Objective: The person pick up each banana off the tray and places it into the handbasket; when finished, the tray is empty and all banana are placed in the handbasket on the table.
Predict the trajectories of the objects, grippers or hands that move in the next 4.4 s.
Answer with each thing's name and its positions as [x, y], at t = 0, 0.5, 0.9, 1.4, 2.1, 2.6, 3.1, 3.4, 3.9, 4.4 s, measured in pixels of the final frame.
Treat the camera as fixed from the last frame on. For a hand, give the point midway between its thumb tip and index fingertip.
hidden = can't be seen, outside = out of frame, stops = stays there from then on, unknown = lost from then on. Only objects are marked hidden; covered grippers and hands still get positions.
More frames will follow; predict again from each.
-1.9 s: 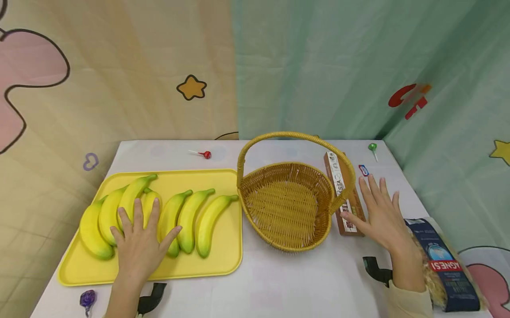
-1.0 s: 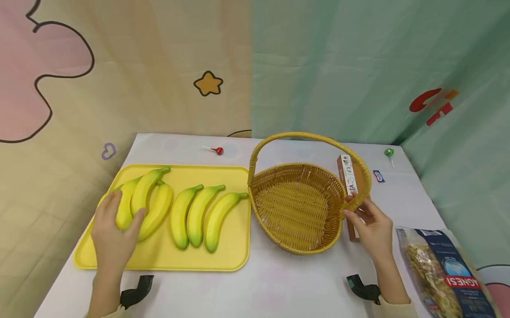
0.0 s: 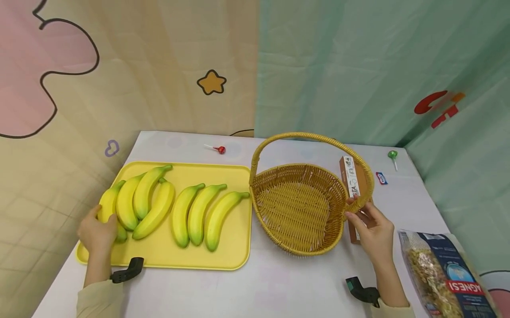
yellow banana: [108, 208] [180, 203] [251, 198] [279, 190] [279, 196] [272, 206] stops
yellow banana: [125, 203] [125, 203] [125, 203] [125, 203] [125, 203] [125, 203] [125, 203] [126, 197] [118, 191] [190, 192]

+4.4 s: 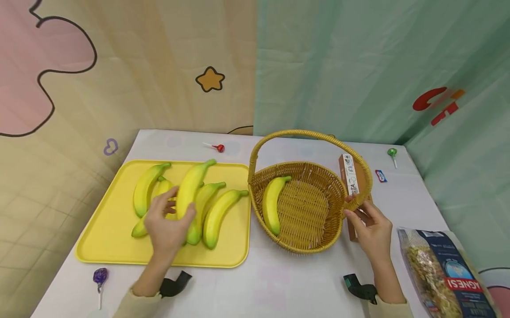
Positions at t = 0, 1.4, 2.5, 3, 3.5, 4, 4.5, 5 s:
yellow banana: [188, 191] [290, 197] [286, 208] stops
yellow banana: [143, 187] [143, 187] [143, 187] [142, 186] [138, 180] [220, 210] [303, 199] [307, 202]
left hand: [181, 195] [287, 192] [130, 179] [134, 189] [131, 185] [215, 211] [299, 202] [304, 203]

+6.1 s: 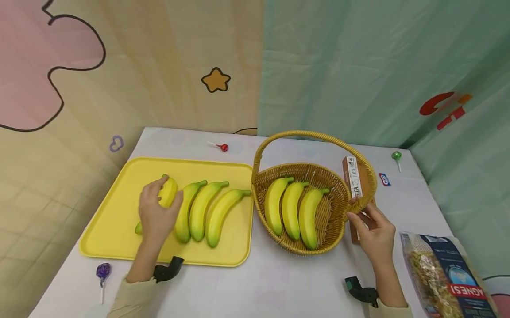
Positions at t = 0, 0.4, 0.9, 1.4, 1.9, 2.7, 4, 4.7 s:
yellow banana: [167, 196] [167, 196] [163, 201] [212, 205] [319, 213] [325, 211] [323, 216] [323, 216]
yellow banana: [183, 211] [183, 211] [183, 211] [183, 211] [183, 211] [183, 211] [184, 204] [220, 203]
left hand: [175, 186] [148, 194] [156, 205] [208, 211] [311, 223] [331, 218] [179, 199] [220, 196]

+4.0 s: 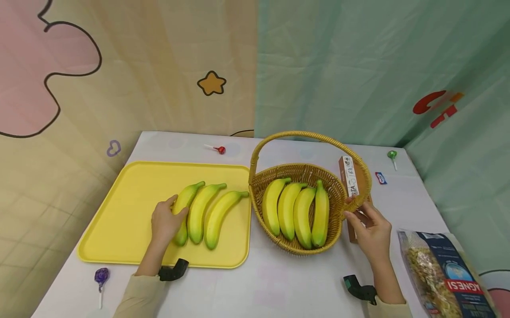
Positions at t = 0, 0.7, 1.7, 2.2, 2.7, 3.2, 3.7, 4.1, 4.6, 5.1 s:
yellow banana: [182, 207] [218, 204] [274, 187] [268, 197] stops
yellow banana: [196, 212] [196, 212] [196, 212] [196, 212] [196, 212] [200, 207] [234, 202] [279, 197] [288, 195] [287, 203]
left hand: [177, 202] [218, 197] [274, 185] [230, 187] [192, 194] [196, 202] [232, 198] [279, 192] [287, 191] [281, 193]

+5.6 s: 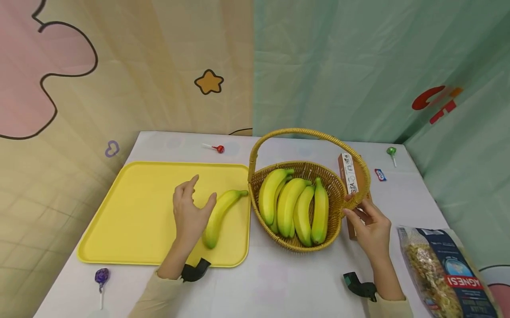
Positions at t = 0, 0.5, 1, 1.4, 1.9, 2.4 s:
yellow banana: [217, 214] [217, 214] [215, 213] [220, 209] [290, 193] [308, 193]
left hand: [206, 186] [212, 203] [212, 208] [222, 202] [288, 193] [305, 198]

